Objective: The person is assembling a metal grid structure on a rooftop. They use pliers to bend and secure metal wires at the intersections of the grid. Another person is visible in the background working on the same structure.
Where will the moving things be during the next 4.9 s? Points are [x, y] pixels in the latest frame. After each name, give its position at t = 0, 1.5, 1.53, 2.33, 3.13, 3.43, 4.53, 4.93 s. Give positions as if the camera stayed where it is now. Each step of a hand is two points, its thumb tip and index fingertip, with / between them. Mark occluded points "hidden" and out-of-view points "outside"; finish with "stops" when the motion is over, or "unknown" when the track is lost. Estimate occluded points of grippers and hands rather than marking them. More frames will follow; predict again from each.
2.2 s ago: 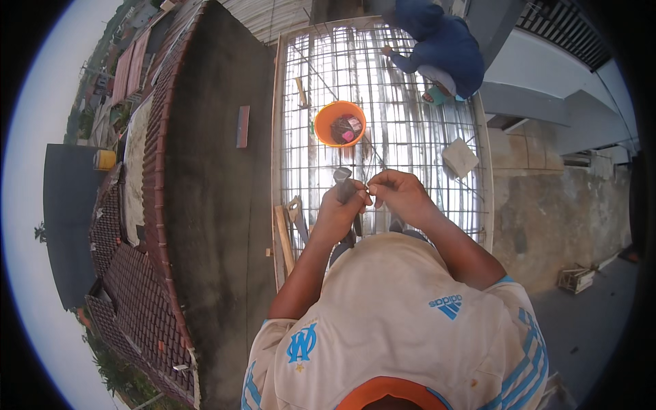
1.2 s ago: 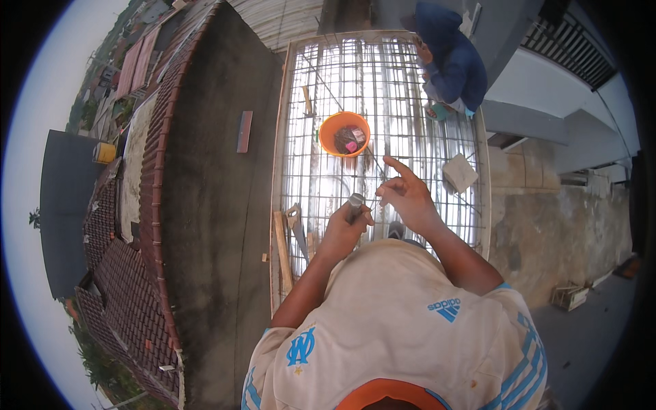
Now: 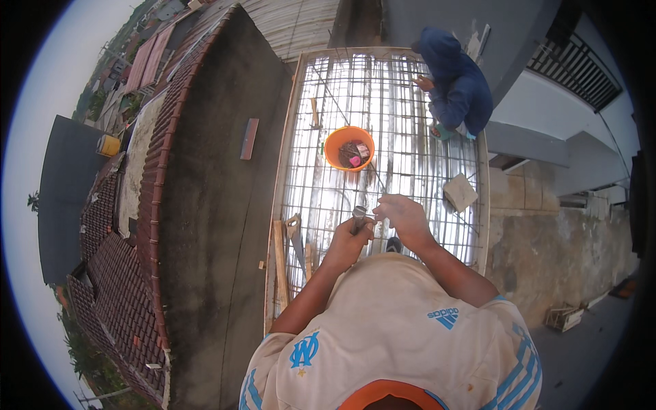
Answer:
thin tie wire: [371, 215] [375, 217] [375, 217] [375, 214] [371, 217] [371, 219] [371, 224] [370, 228]
left hand: [370, 226]/[373, 227] [370, 224]/[370, 225] [371, 225]/[371, 226] [368, 222]/[368, 222] [367, 227]/[365, 228] [363, 223]/[360, 221] [361, 228]/[359, 227] [364, 231]/[360, 231]
right hand: [385, 205]/[380, 200] [386, 206]/[381, 217] [385, 206]/[381, 217] [381, 211]/[382, 215] [379, 222]/[379, 216] [376, 222]/[381, 221] [378, 232]/[380, 224] [379, 239]/[378, 229]

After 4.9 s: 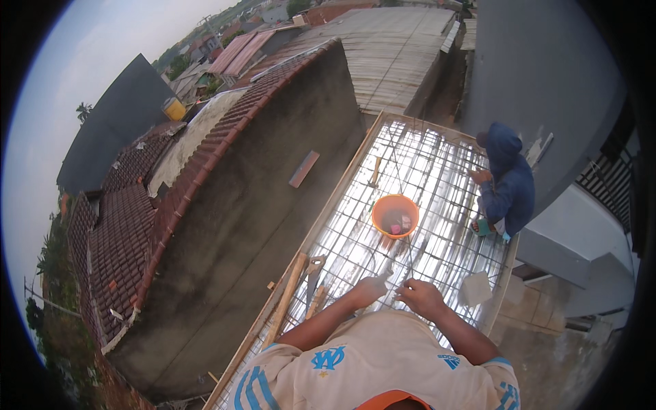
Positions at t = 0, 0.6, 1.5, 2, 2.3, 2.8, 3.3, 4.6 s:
metal pliers: [383, 277] [381, 278] [387, 277] [393, 285] [396, 294] [393, 282] [397, 284] [389, 290]
thin tie wire: [394, 289] [395, 289] [399, 289] [401, 289] [403, 296] [401, 289] [403, 290] [409, 289]
left hand: [387, 289]/[383, 289] [389, 289]/[388, 288] [392, 289]/[389, 287] [397, 294]/[395, 292] [400, 300]/[400, 298] [401, 291]/[400, 289] [400, 292]/[401, 289] [390, 295]/[388, 293]
right hand: [398, 301]/[401, 292] [400, 289]/[406, 280] [406, 294]/[406, 291] [407, 297]/[407, 295] [409, 303]/[409, 302] [406, 294]/[409, 294] [407, 295]/[411, 294] [419, 291]/[423, 290]

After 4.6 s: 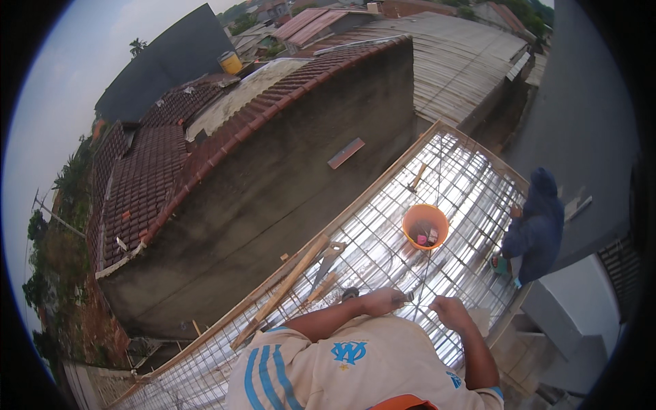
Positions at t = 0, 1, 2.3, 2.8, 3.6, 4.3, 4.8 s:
metal pliers: [403, 298] [405, 289] [353, 248] [360, 270] [376, 280] [382, 262] [375, 262]
thin tie wire: [421, 303] [420, 299] [385, 270] [388, 284] [398, 290] [403, 277] [395, 282]
left hand: [403, 303]/[400, 301] [401, 297]/[402, 291] [354, 248]/[356, 249] [361, 276]/[362, 271] [377, 287]/[379, 281] [379, 264]/[377, 265] [374, 264]/[372, 264]
right hand: [430, 308]/[433, 308] [425, 307]/[429, 309] [411, 292]/[415, 291] [408, 299]/[412, 297] [406, 298]/[410, 297] [418, 292]/[422, 291] [408, 297]/[414, 297]

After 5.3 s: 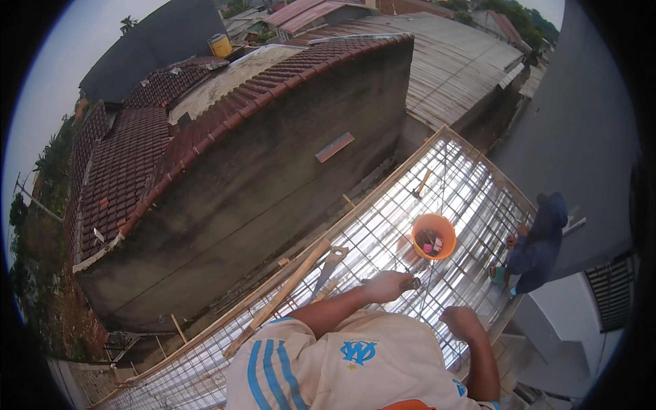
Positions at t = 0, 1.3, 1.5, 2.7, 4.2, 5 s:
thin tie wire: [430, 302] [441, 288] [438, 290] [443, 291] [428, 305] [438, 307]
right hand: [443, 317]/[447, 317] [469, 299]/[470, 300] [462, 300]/[464, 300] [464, 297]/[465, 302] [452, 318]/[454, 320] [460, 318]/[466, 315]

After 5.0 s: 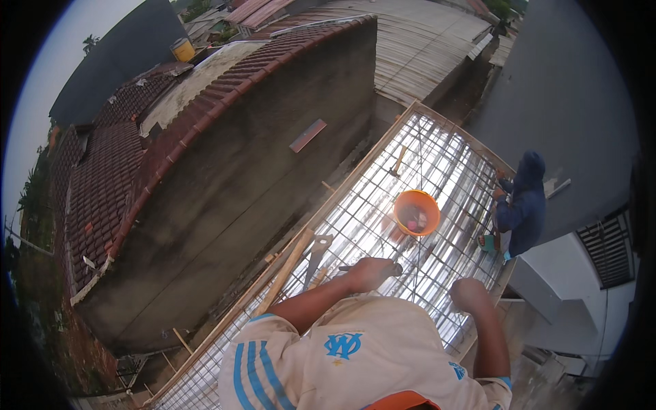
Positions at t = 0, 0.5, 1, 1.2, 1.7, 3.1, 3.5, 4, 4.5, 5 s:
metal pliers: [390, 270] [381, 270] [371, 270] [381, 262] [367, 253] [373, 268] [374, 265] stops
thin tie wire: [426, 285] [423, 279] [423, 281] [418, 287] [408, 284] [426, 273] [426, 272] [425, 274] [411, 284] [416, 280]
left hand: [387, 271]/[388, 272] [383, 274]/[383, 274] [374, 275]/[379, 273] [379, 266]/[380, 265] [371, 257]/[369, 253] [376, 274]/[372, 271] [378, 266]/[372, 264] [381, 261]/[375, 260] [379, 268]/[373, 266] [377, 271]/[371, 269]
right hand: [451, 293]/[457, 290] [459, 285]/[459, 287] [463, 289]/[461, 291] [449, 306]/[454, 306] [445, 308]/[445, 308] [461, 279]/[462, 280] [462, 287]/[459, 289] [460, 295]/[456, 296] [436, 308]/[438, 304] [443, 301]/[446, 299]

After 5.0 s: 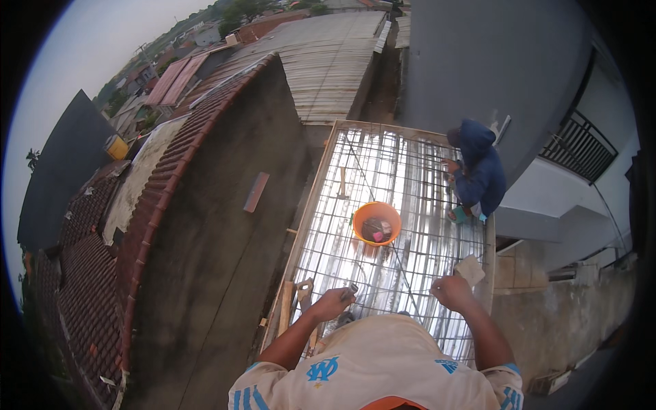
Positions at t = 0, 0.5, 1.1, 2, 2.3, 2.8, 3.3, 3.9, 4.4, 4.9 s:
metal pliers: [348, 292] [359, 296] [351, 291] [324, 292] [318, 290] [301, 289] [294, 294] [286, 295] [297, 296] [336, 300]
thin tie wire: [395, 290] [402, 301] [396, 300] [387, 295] [384, 292] [380, 287] [374, 287] [370, 288] [385, 296] [410, 294]
left hand: [354, 298]/[349, 298] [359, 299]/[354, 299] [354, 293]/[349, 292] [327, 295]/[323, 293] [322, 294]/[317, 291] [306, 295]/[304, 289] [298, 301]/[295, 297] [290, 300]/[286, 296] [304, 302]/[300, 300] [342, 305]/[336, 304]
right hand: [429, 296]/[432, 292] [434, 308]/[439, 305] [433, 314]/[434, 313] [441, 299]/[443, 298] [442, 296]/[446, 296] [452, 292]/[455, 292] [456, 286]/[457, 286] [462, 291]/[461, 292] [471, 303]/[469, 298] [476, 295]/[483, 283]

